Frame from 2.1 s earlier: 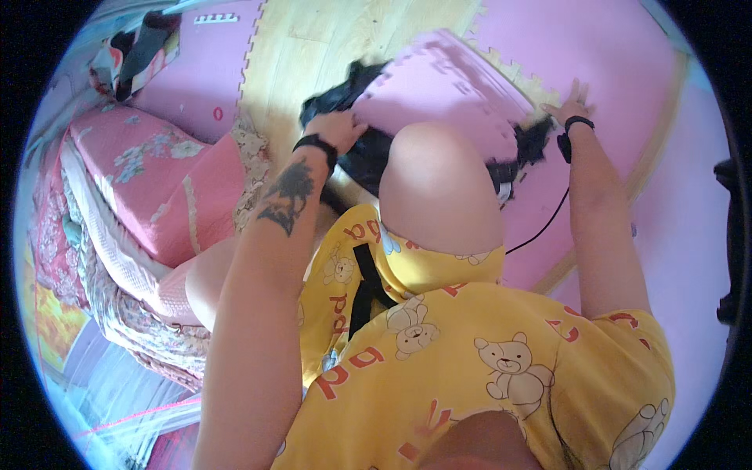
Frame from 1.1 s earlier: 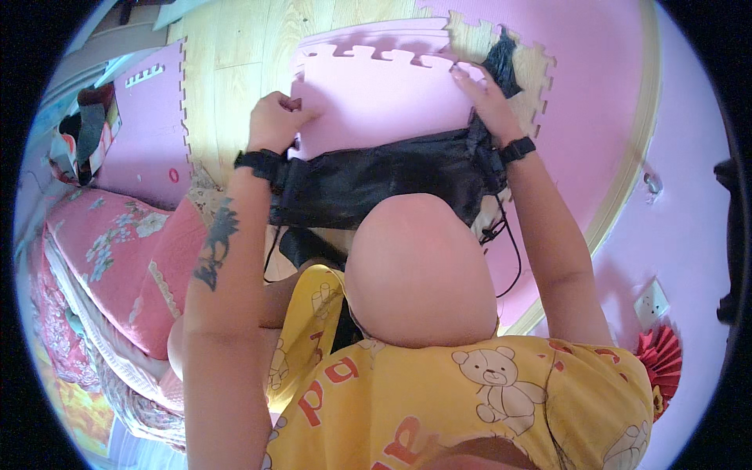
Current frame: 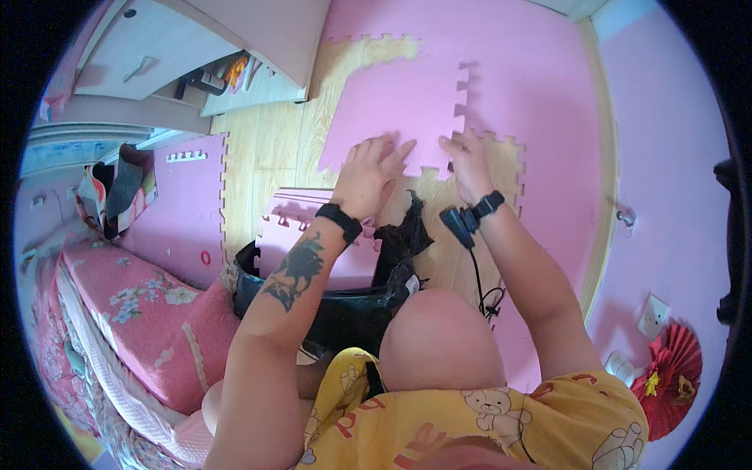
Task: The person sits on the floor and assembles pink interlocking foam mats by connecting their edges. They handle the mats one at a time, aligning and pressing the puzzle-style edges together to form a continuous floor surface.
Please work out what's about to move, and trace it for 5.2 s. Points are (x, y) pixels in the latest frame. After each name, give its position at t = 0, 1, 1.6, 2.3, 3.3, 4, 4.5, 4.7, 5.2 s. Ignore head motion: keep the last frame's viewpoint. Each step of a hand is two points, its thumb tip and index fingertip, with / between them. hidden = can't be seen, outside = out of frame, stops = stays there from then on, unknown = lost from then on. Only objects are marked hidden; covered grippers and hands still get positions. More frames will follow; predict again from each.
pink foam puzzle mat: (397, 115) (368, 85) (370, 88) (364, 85) (376, 83) (372, 87) stops
left hand: (391, 176)/(413, 143) (357, 122)/(366, 126) (362, 128)/(365, 132) (356, 108)/(362, 113) (269, 140)/(277, 146) (272, 110)/(276, 117) (277, 103)/(289, 112) (274, 106)/(284, 115) (270, 105)/(283, 115)
right hand: (442, 138)/(443, 126) (407, 107)/(411, 100) (429, 118)/(434, 98) (428, 67)/(418, 88) (423, 115)/(432, 105) (408, 126)/(417, 113) stops

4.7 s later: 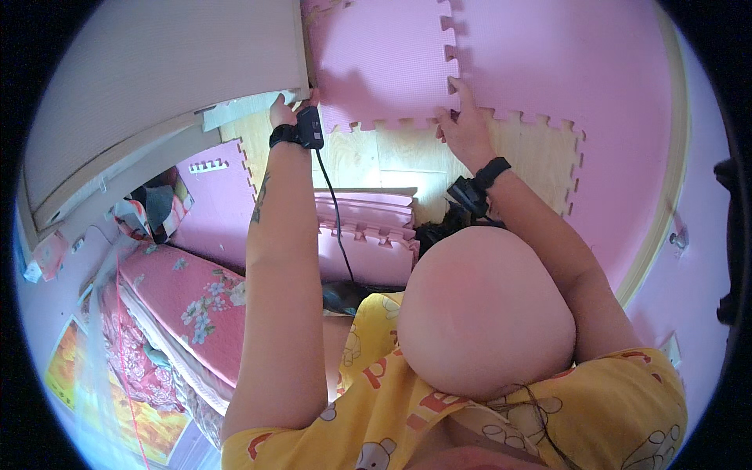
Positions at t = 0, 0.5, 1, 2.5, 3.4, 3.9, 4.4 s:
pink foam puzzle mat: (380, 61) (379, 64) (378, 65) (393, 69) (387, 68) (383, 65) (390, 66)
left hand: (279, 96)/(294, 98) (274, 96)/(293, 99) (276, 91)/(297, 91) (276, 80)/(301, 75) (277, 86)/(297, 79) (284, 83)/(299, 76) (302, 113)/(306, 111)
right hand: (436, 109)/(447, 82) (436, 111)/(445, 83) (433, 113)/(445, 86) (452, 106)/(463, 79) (444, 109)/(454, 84) (443, 110)/(451, 83) (452, 93)/(462, 69)

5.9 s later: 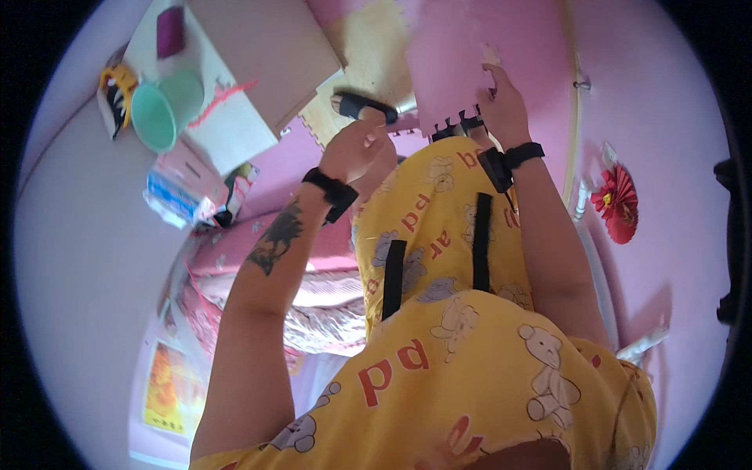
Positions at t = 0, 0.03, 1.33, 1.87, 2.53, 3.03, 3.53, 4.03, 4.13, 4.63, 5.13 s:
pink foam puzzle mat: (449, 76) (447, 74) (385, 47) (382, 46) (382, 49) (373, 43) stops
left hand: (376, 142)/(376, 128) (380, 133)/(380, 122) (344, 73)/(343, 74) (344, 73)/(344, 71) (341, 74)/(340, 77) (341, 83)/(339, 77) (340, 75)/(338, 79) (340, 79)/(338, 76) (340, 79)/(338, 75) (340, 80)/(340, 77) (351, 51)/(343, 37)
right hand: (484, 91)/(487, 70) (481, 87)/(485, 66) (430, 71)/(432, 66) (433, 66)/(434, 61) (432, 69)/(433, 65) (420, 64)/(422, 58) (415, 63)/(417, 59) (417, 63)/(419, 61) (416, 63)/(419, 62) (416, 63)/(422, 62) (416, 59)/(424, 56)

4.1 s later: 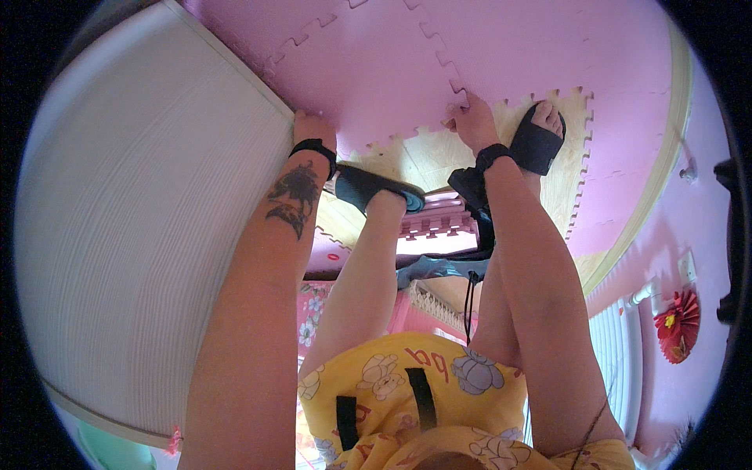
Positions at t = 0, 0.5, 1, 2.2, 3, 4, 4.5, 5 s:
left hand: (324, 144)/(321, 134) (325, 143)/(324, 134) (332, 97)/(314, 73) (409, 50)/outside (413, 80)/(428, 38) (411, 103)/(419, 51) (412, 327)/(403, 300) (390, 431)/(379, 419)
right hand: (450, 106)/(453, 100) (451, 107)/(457, 101) (452, 104)/(464, 95) (454, 98)/(460, 82) (445, 115)/(441, 70) (476, 131)/(455, 96) (598, 341)/(607, 317) unknown

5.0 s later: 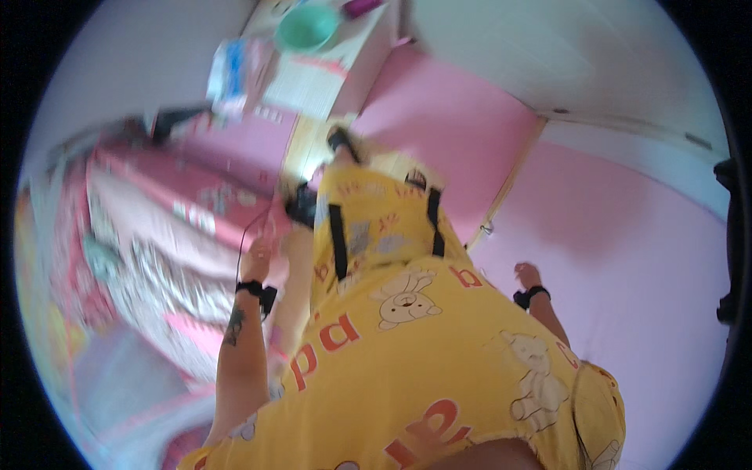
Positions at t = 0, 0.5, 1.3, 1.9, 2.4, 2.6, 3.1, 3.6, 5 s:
stack of pink foam mats: (344, 193) (344, 193) (344, 193) (344, 193) (344, 193) (344, 193) (340, 192) (341, 205) (337, 242)
black plastic bag: (302, 206) (302, 206) (302, 206) (302, 206) (302, 206) (302, 206) (336, 232) (341, 240) (345, 250)
left hand: (270, 249)/(265, 239) (339, 357)/(334, 352) (255, 335)/(256, 337) (344, 371)/(349, 366) (333, 290)/(335, 287) (334, 232)/(335, 226) (329, 213)/(334, 205) (321, 225)/(316, 215) (309, 199)/(309, 194)
right hand: (514, 267)/(513, 266) (535, 224)/(532, 219) (350, 312)/(357, 315) (346, 369)/(351, 367) (350, 261)/(352, 260) (363, 221)/(365, 216) (362, 199)/(370, 189) (360, 212)/(364, 198) (357, 234)/(357, 224)

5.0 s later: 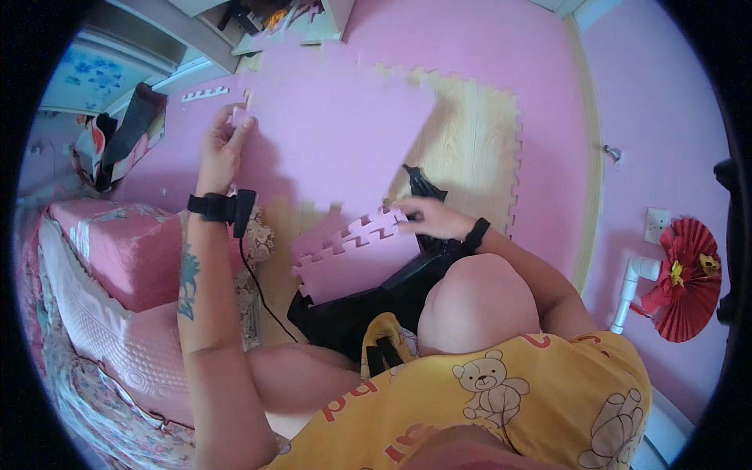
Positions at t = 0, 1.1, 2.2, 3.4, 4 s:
pink foam puzzle mat: (331, 135) (471, 119) (432, 134) (471, 124) (468, 126)
stack of pink foam mats: (356, 256) (409, 206) stops
pink foam edge strip: hidden hidden (361, 111) (299, 130) (298, 137)
left hand: (256, 124)/(257, 114) (418, 181)/(421, 147) (344, 125)/(349, 136) (278, 177)/(283, 187) (278, 181)/(282, 191)
right hand: (400, 226)/(393, 210) (507, 162)/(516, 150) (479, 169)/(481, 163) (508, 146)/(515, 142) (507, 147)/(519, 141)

